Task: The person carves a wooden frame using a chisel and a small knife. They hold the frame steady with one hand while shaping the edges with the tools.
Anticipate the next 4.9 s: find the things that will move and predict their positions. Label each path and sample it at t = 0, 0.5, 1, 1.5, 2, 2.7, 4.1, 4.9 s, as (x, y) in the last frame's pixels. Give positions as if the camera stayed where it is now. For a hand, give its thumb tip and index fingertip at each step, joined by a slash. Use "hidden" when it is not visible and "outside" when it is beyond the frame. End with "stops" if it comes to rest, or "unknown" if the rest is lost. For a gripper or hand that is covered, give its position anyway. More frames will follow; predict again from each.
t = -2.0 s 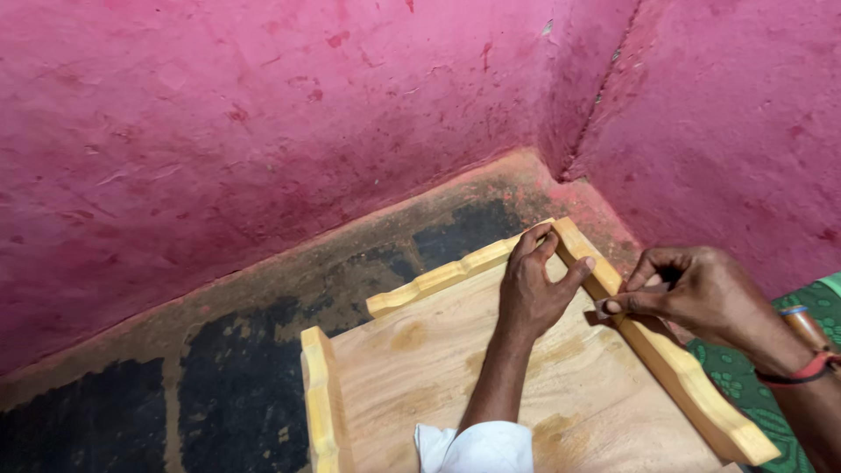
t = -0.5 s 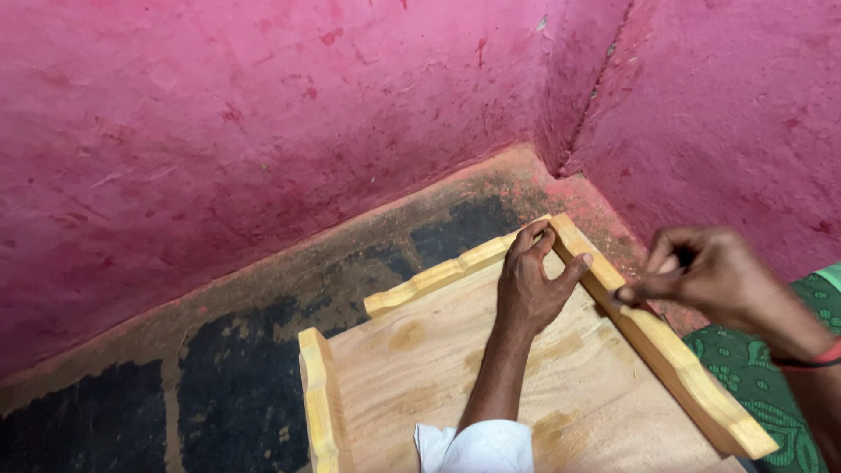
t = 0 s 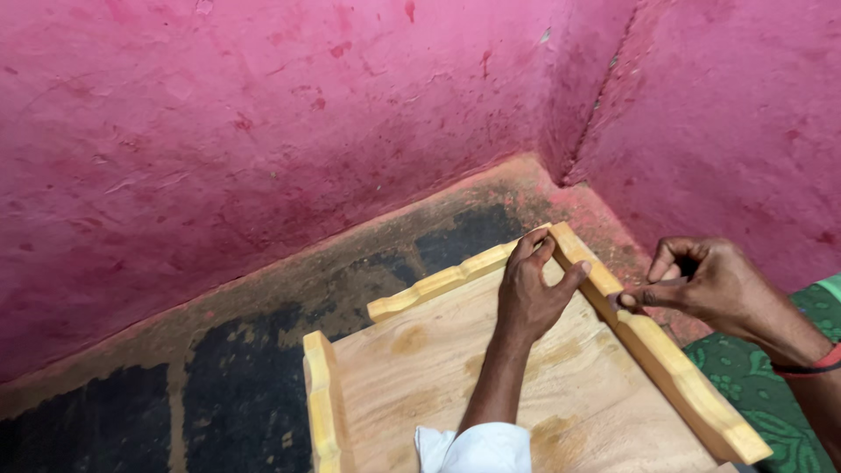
small dark flat metal blade: (628, 298) (607, 311) (630, 297) (604, 316) (606, 315) (722, 290) (621, 283) (643, 301)
left hand: (589, 264)/(551, 241) (591, 264)/(548, 241) (590, 265)/(550, 241) (589, 261)/(549, 239) (587, 264)/(548, 241) (626, 329)/(550, 236) (631, 325)/(557, 231) (628, 313)/(552, 222)
right hand: (636, 288)/(667, 289) (611, 309)/(640, 309) (618, 292)/(641, 291) (610, 309)/(637, 309) (604, 307)/(627, 304) (731, 271)/(716, 271) (635, 291)/(640, 297) (637, 289)/(643, 293)

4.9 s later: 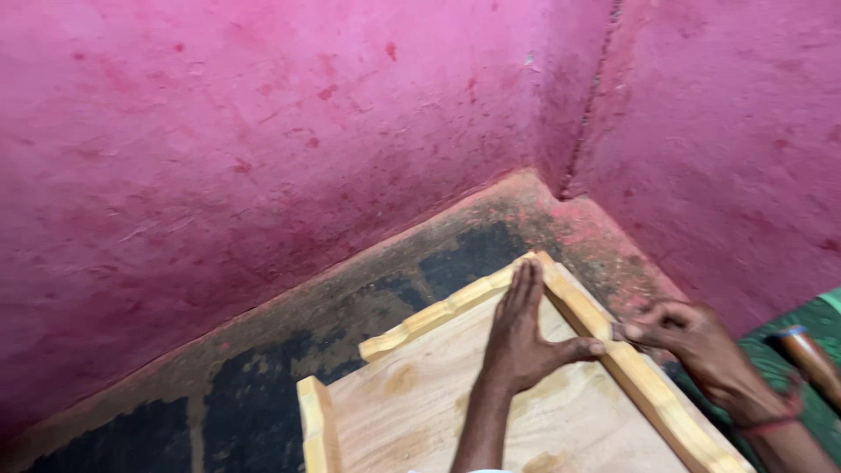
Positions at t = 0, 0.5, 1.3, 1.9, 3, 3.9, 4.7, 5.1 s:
small dark flat metal blade: (631, 332) (610, 323) (592, 318) (635, 332) (631, 335) (598, 315) (578, 296) (577, 291)
right hand: (624, 320)/(631, 323) (613, 322)/(628, 328) (611, 325)/(626, 328) (624, 321)/(637, 324) (620, 325)/(633, 324) (621, 316)/(628, 320) (590, 298)/(607, 305) (588, 290)/(602, 298)

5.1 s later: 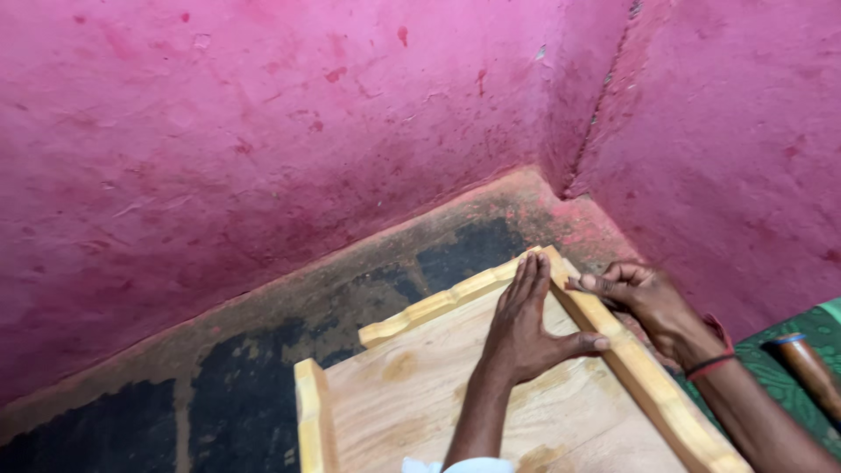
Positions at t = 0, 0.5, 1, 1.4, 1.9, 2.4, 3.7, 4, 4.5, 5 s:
small dark flat metal blade: (585, 285) (598, 298) (603, 301) (584, 280) (587, 282) (589, 285) (586, 284) (619, 321) (622, 322) (627, 316)
right hand: (596, 285)/(610, 293) (607, 297)/(626, 301) (609, 297)/(629, 302) (591, 281)/(608, 282) (593, 284)/(612, 292) (597, 285)/(617, 288) (593, 284)/(611, 294) (618, 312)/(642, 328) (622, 318)/(646, 334) (628, 312)/(653, 324)

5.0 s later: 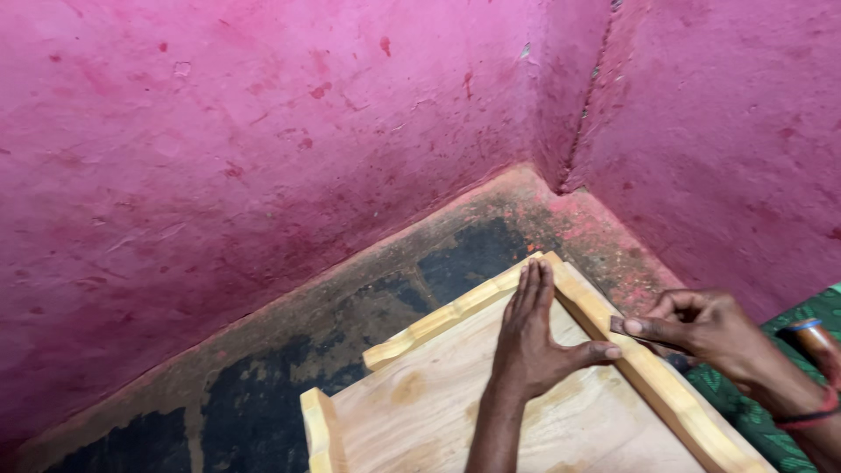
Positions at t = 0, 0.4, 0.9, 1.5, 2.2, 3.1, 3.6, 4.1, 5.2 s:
small dark flat metal blade: (628, 327) (596, 311) (592, 311) (618, 336) (580, 295) (619, 327) (622, 328) (610, 328) (590, 299)
right hand: (629, 324)/(655, 335) (600, 311)/(629, 322) (601, 313)/(622, 321) (619, 329)/(643, 344) (583, 294)/(609, 308) (619, 318)/(653, 341) (624, 321)/(645, 333) (618, 317)/(641, 335) (596, 301)/(612, 313)

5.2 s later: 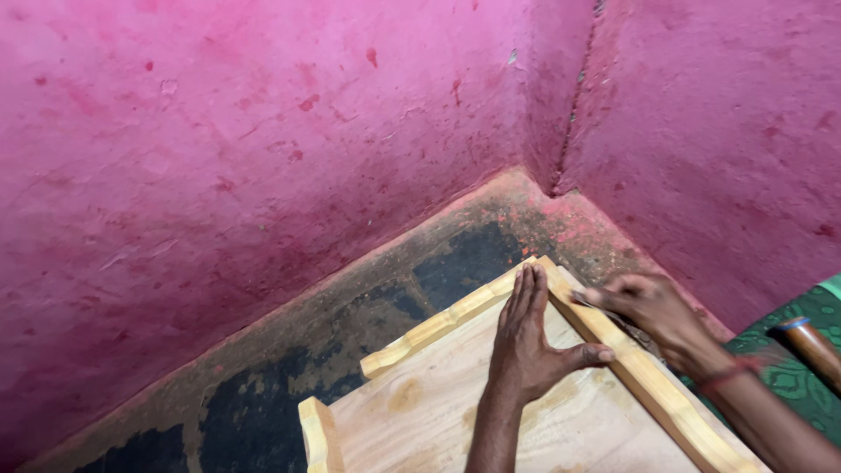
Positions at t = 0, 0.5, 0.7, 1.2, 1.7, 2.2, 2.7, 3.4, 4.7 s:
small dark flat metal blade: (587, 298) (573, 293) (559, 283) (576, 269) (564, 269) (552, 275) (551, 272) (557, 266) (557, 268)
left hand: (614, 365)/(532, 268) (614, 364)/(529, 270) (614, 364)/(525, 269) (611, 362)/(521, 265) (606, 351)/(516, 265) (604, 351)/(510, 263) stops
right hand: (593, 300)/(610, 312) (578, 294)/(599, 304) (561, 275)/(561, 274) (585, 271)/(582, 266) (561, 268)/(565, 265) (557, 267)/(561, 265) (560, 266)/(565, 266) (557, 265)/(561, 262) (557, 264)/(559, 259)

